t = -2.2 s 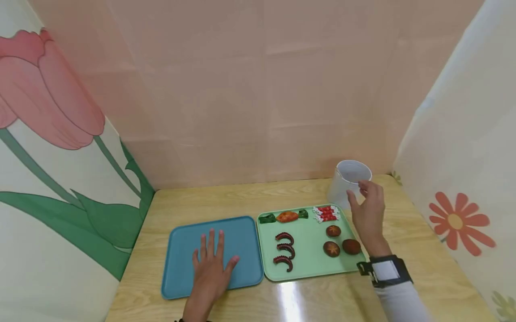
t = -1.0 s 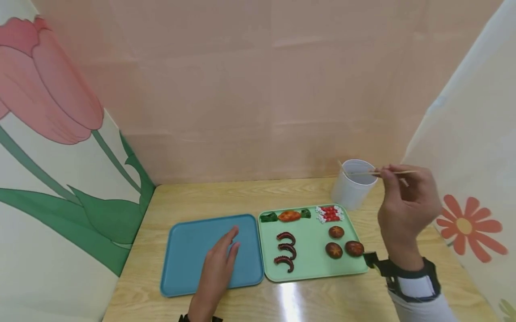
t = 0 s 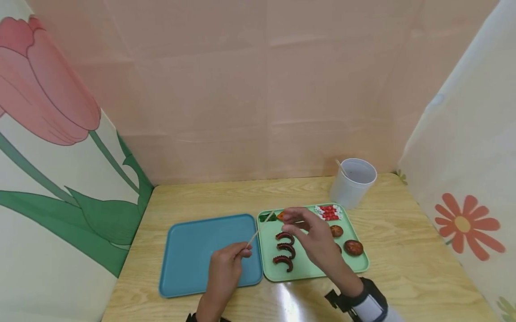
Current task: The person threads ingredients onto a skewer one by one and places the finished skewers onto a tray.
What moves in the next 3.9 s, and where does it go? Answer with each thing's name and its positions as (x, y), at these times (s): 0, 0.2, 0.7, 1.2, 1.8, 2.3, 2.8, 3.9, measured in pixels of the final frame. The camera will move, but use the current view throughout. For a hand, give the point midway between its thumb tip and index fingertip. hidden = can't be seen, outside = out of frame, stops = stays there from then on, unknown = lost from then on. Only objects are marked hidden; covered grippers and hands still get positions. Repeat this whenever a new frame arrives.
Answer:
wooden skewer: (256, 233) (239, 237) (236, 229) (239, 230) (255, 229) (258, 229) stops
dark red toy octopus tentacle: (285, 260) (285, 260) (280, 259) (279, 243) (289, 194) (285, 194) (285, 193) (279, 201)
right hand: (296, 223) (293, 244) (294, 254) (292, 242) (301, 194) (299, 193) (297, 193) (291, 202)

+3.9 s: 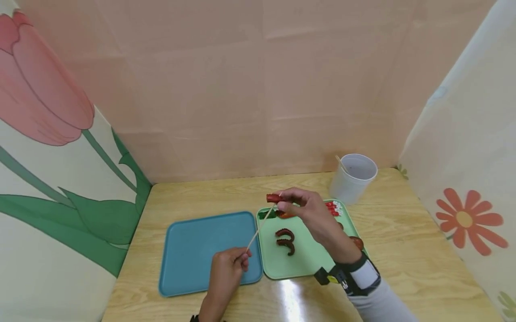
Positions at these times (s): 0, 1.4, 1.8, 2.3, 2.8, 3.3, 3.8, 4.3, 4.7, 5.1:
wooden skewer: (258, 231) (259, 220) (252, 221) (250, 218) (253, 223) (262, 227) (261, 227) (259, 227) (262, 219) (262, 219)
dark red toy octopus tentacle: (277, 199) (250, 236) (247, 237) (245, 237) (248, 239) (253, 244) (252, 243) (252, 242) (255, 237) (253, 238)
dark red toy octopus tentacle: (287, 243) (287, 243) (287, 243) (281, 242) (281, 214) (284, 194) (284, 194) (281, 197) (263, 217) (262, 219)
right hand: (290, 201) (261, 238) (288, 227) (296, 242) (291, 212) (297, 190) (296, 188) (290, 199) (275, 220) (273, 223)

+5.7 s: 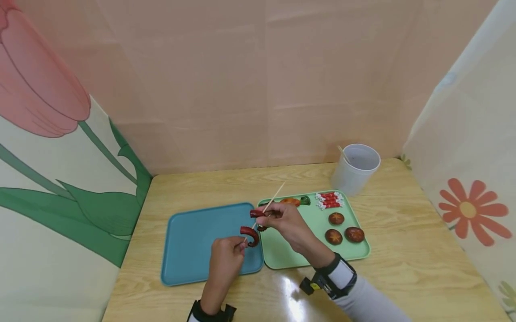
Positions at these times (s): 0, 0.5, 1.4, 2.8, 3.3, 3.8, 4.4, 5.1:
dark red toy octopus tentacle: (283, 225) (283, 225) (286, 203) (284, 187) (283, 188) (278, 192) (273, 195) (265, 205)
right hand: (270, 217) (287, 210) (292, 204) (294, 182) (291, 188) (287, 192) (284, 196) (274, 205)

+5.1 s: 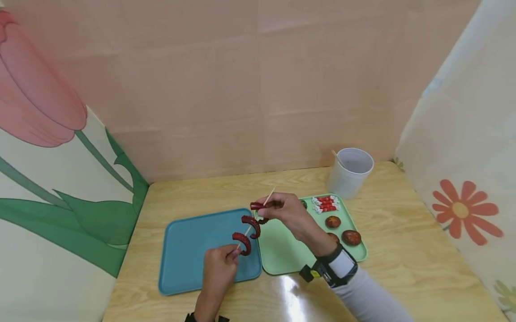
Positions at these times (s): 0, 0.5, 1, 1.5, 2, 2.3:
wooden skewer: (252, 222) (200, 228) (179, 251) stops
dark red toy octopus tentacle: (244, 240) (199, 243) (181, 258) stops
dark red toy octopus tentacle: (253, 223) (202, 225) (182, 242) stops
dark red toy octopus tentacle: (261, 207) (204, 211) (182, 230) stops
left hand: (250, 250) (212, 255) (195, 273) (188, 272) (183, 272) (182, 273)
right hand: (271, 209) (284, 213) (302, 225) (310, 226) (350, 163) (348, 153)

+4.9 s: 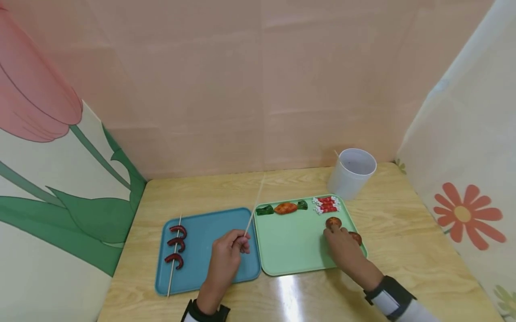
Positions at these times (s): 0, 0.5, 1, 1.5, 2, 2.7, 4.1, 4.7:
wooden skewer: (253, 213) (254, 216) (269, 222) (271, 223) (268, 223) (273, 217) (252, 218) (269, 220)
brown toy mushroom: hidden (320, 231) (307, 191) (298, 193) (290, 198) (266, 228) (247, 230) (258, 237)
brown toy mushroom: (356, 238) (356, 238) (356, 238) (356, 238) (356, 238) (356, 238) (342, 229) (302, 194)
left hand: (263, 238) (263, 238) (268, 247) (269, 247) (268, 244) (272, 238) (256, 241) (265, 247)
right hand: (342, 240) (329, 233) (319, 190) (311, 190) (304, 195) (279, 224) (355, 230) (314, 193)

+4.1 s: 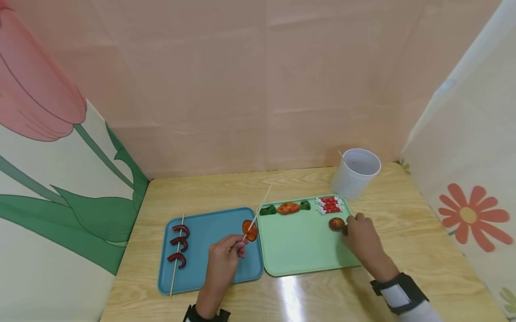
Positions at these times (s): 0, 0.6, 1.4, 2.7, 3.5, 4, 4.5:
wooden skewer: (255, 218) (272, 220) (269, 224) (264, 222) (261, 220) (252, 223) (250, 223)
brown toy mushroom: (250, 230) (261, 237) (261, 237) (259, 235) (255, 234) (244, 237) (243, 237)
brown toy mushroom: (346, 230) (305, 194) (292, 193) (281, 198) (266, 215) (256, 219) (254, 218)
left hand: (259, 241) (268, 248) (268, 248) (265, 245) (263, 242) (253, 247) (251, 247)
right hand: (359, 231) (318, 193) (304, 193) (292, 193) (279, 209) (338, 224) (348, 221)

